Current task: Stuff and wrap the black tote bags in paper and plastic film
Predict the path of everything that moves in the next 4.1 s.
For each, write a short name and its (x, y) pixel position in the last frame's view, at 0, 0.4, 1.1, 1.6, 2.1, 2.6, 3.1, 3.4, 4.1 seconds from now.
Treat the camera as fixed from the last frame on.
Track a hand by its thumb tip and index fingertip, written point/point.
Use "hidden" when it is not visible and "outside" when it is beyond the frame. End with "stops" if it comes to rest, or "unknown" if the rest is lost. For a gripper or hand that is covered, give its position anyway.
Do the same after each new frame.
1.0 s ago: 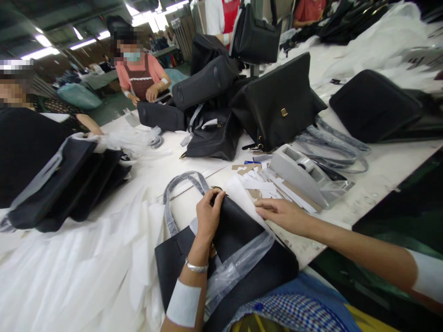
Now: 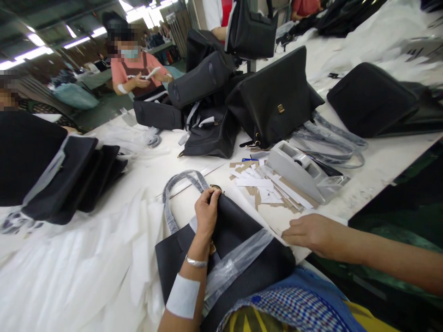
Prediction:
black tote bag with film-wrapped handles: (225, 256) (224, 255) (224, 256) (224, 262) (228, 256) (224, 257) (225, 266) (229, 272) (230, 286)
white foam padding sheet: (267, 227) (249, 209) (246, 211) (261, 222) (271, 236) (270, 232) (270, 233) (268, 228) hidden
left hand: (217, 191)/(219, 193) (217, 189)/(220, 191) (221, 191)/(218, 181) (237, 203)/(241, 193) (267, 231)/(270, 226) (267, 216)/(265, 214) (265, 212)/(261, 212) (259, 209)/(261, 201) (171, 316)/(166, 296)
right hand: (296, 241)/(282, 248) (274, 237)/(265, 236) (253, 213)/(248, 206) (275, 219)/(269, 216) (279, 234)/(271, 234) (275, 230)/(269, 233) (277, 255)/(274, 244) (280, 245)/(272, 225) (236, 253)/(231, 242)

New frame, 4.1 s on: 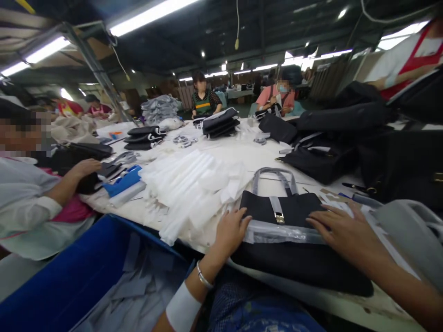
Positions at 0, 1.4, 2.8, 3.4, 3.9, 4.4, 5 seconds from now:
black tote bag with film-wrapped handles: (294, 238) (289, 228) (281, 214) (283, 215) (283, 217) (277, 217) (279, 214)
white foam padding sheet: hidden (240, 186) (241, 203) (240, 211) (237, 217) stops
left hand: (249, 217)/(249, 209) (244, 200)/(237, 203) (232, 233)/(238, 226) (238, 227)/(243, 225) (235, 229)/(237, 228) (230, 237)/(232, 237) (229, 243)/(231, 241)
right hand: (314, 224)/(306, 222) (253, 178)/(254, 189) (243, 190)/(244, 196) (243, 209)/(244, 214) (238, 207)/(241, 211) (244, 203)/(235, 199) (244, 201)/(239, 198)

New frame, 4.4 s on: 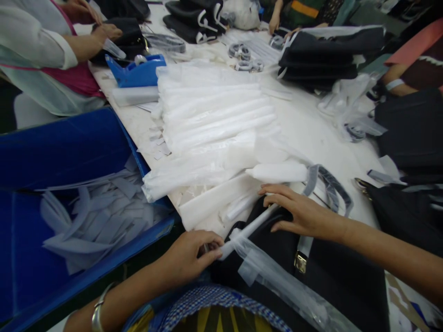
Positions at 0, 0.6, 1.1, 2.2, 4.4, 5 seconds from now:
black tote bag with film-wrapped handles: (301, 272) (307, 273) (308, 275) outside (350, 305) (350, 305)
white foam padding sheet: (249, 229) (250, 232) (257, 234) hidden hidden hidden
coiled strap in plastic film: hidden hidden hidden hidden (380, 170) (392, 240)
left hand: (222, 254)/(225, 251) (216, 260)/(220, 256) (233, 248)/(237, 237) (257, 267)/(271, 249) (371, 176)/(366, 172) (359, 205)/(404, 213)
right hand: (273, 229)/(263, 208) (274, 223)/(268, 209) (271, 229)/(265, 217) (370, 328)/(368, 311) (317, 219)/(318, 207) (418, 248)/(387, 237)

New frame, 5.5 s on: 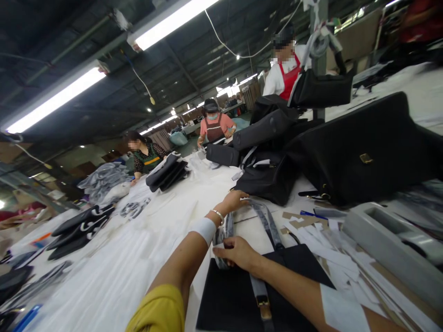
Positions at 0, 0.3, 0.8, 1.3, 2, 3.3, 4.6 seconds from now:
black tote bag with film-wrapped handles: (267, 295) (267, 295) (267, 295) (267, 295) (267, 295) outside (262, 314)
coiled strap in plastic film: (221, 249) (218, 248) (218, 248) (218, 242) (225, 210) (229, 193) (211, 190)
left hand: (248, 203)/(251, 198) (242, 205)/(244, 205) (244, 207)/(244, 205) (239, 197)/(241, 190) (241, 185)/(236, 187) (231, 173)/(235, 172) (203, 190)/(217, 193)
right hand: (212, 250)/(223, 257) (212, 256)/(222, 261) (212, 258)/(225, 261) (214, 259)/(226, 261) (216, 216)/(217, 220) (219, 194)/(227, 197) (208, 179)/(204, 196)

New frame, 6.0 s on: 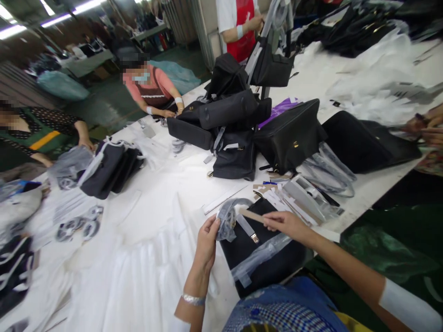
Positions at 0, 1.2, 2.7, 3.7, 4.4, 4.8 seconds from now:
brown and white paper strip: (252, 216) (218, 224) (217, 227) (244, 211) (239, 212) hidden
brown and white paper strip: hidden hidden hidden (282, 186) (273, 188) (248, 229)
left hand: (220, 218)/(221, 213) (228, 235)/(228, 221) (232, 238)/(222, 216) (226, 216)/(207, 206) (225, 223)/(209, 209) (222, 228)/(219, 212)
right hand: (265, 220)/(260, 218) (236, 228)/(236, 234) (234, 236)/(231, 232) (287, 190)/(288, 192) (280, 197)/(282, 199) (259, 242)/(255, 231)

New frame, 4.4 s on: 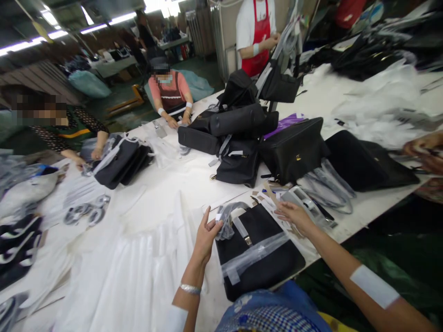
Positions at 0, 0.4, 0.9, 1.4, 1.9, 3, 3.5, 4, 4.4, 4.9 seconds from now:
coiled strap in plastic film: (224, 222) (222, 226) (229, 230) (235, 219) (233, 225) hidden hidden (233, 224) stops
brown and white paper strip: (271, 195) (244, 230) (235, 234) (227, 221) (223, 221) hidden hidden (231, 232) (228, 229) (228, 225)
left hand: (223, 220)/(210, 207) (220, 224)/(219, 211) (226, 231)/(226, 216) (228, 229)/(228, 214) (235, 232)/(228, 216) unknown
right hand: (278, 204)/(280, 206) (253, 242)/(251, 233) (233, 234)/(234, 238) (233, 228)/(235, 233) (233, 224)/(235, 233) unknown

